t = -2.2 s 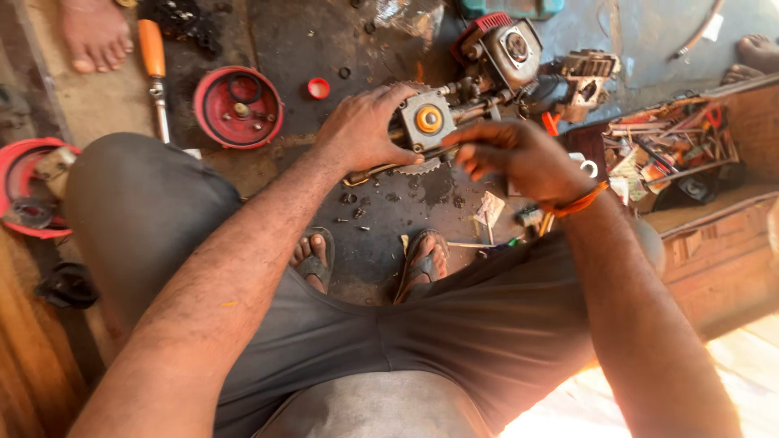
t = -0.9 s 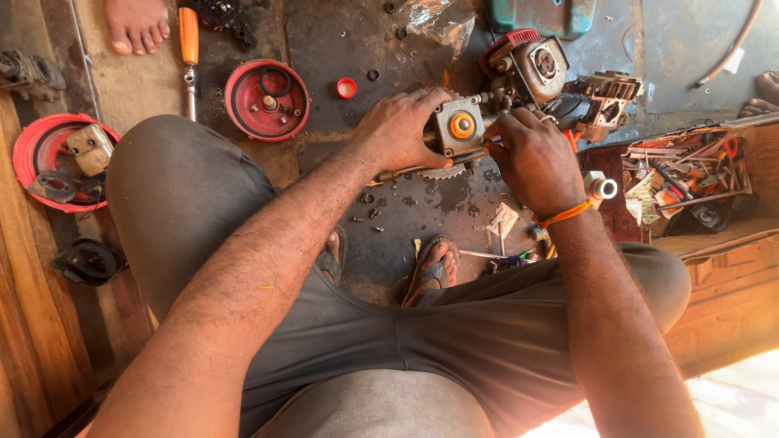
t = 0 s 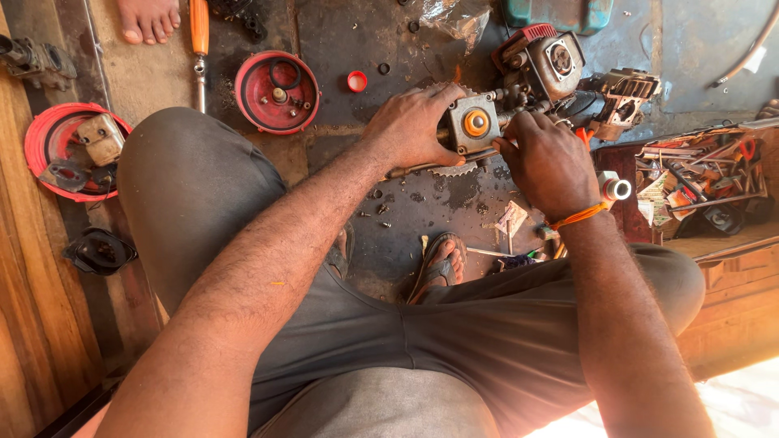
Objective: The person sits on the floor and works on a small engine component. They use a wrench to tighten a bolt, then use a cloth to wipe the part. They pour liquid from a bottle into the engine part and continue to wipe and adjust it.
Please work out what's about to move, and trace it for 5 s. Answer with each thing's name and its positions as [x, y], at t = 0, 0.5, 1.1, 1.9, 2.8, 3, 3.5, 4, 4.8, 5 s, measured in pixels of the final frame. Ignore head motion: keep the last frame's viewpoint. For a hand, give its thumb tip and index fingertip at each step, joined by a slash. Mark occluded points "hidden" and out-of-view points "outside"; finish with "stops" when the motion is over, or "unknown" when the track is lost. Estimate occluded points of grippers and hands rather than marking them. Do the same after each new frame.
left hand: [462, 170]/[461, 97] [460, 169]/[460, 98] [460, 169]/[461, 99] [460, 171]/[461, 98] [465, 177]/[462, 92] [459, 170]/[463, 91] [448, 155]/[460, 95] stops

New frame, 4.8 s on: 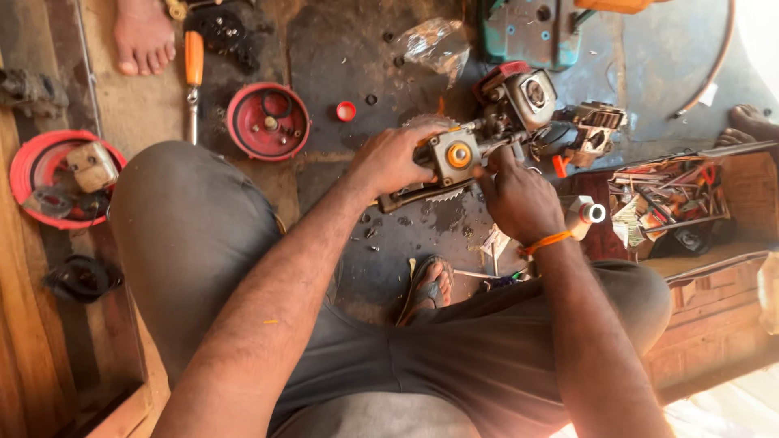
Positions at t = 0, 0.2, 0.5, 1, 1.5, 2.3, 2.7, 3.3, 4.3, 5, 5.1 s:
grey metal pump assembly with orange ring: [458, 158] [455, 159] [453, 158] [457, 157] [460, 158] [460, 162] [456, 167] [441, 171] [437, 173] [460, 158] [460, 157]
small metal bolt: hidden hidden hidden [513, 142] [496, 127] [448, 134] [439, 137] hidden hidden [438, 141] [438, 141]
left hand: [432, 181]/[445, 126] [432, 181]/[443, 128] [432, 183]/[442, 128] [436, 180]/[445, 125] [437, 185]/[445, 128] [440, 184]/[442, 133] [438, 185]/[443, 135] [439, 184]/[439, 144] [438, 183]/[441, 138] [439, 185]/[445, 133] [439, 184]/[445, 130]
right hand: [474, 166]/[490, 161] [478, 166]/[493, 179] [477, 166]/[491, 177] [535, 146]/[524, 136] [514, 122]/[491, 126] [456, 138]/[451, 125] [447, 145]/[450, 131] [430, 139]/[448, 130] [438, 141]/[456, 141] [492, 160]/[483, 158] [482, 171]/[474, 168]

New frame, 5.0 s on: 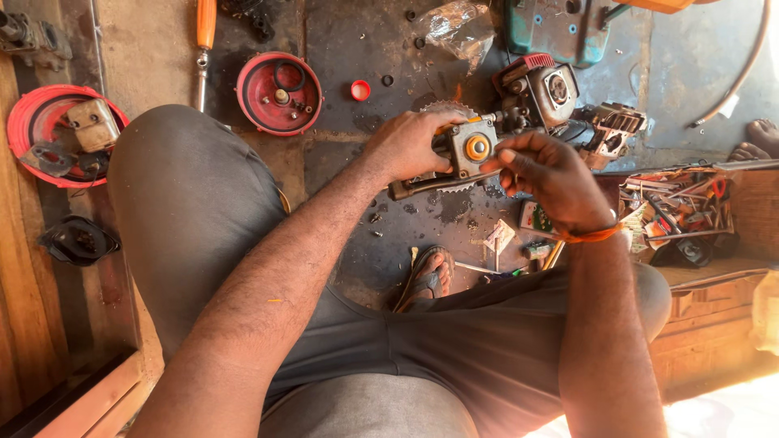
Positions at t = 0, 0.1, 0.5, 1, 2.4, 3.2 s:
small metal bolt: [483, 168] [478, 172] [467, 171] hidden hidden hidden
right hand: [508, 155]/[499, 152] [497, 165]/[489, 161] [473, 173]/[474, 167] [466, 178]/[468, 166] [455, 173]/[479, 178] [453, 173]/[474, 179]

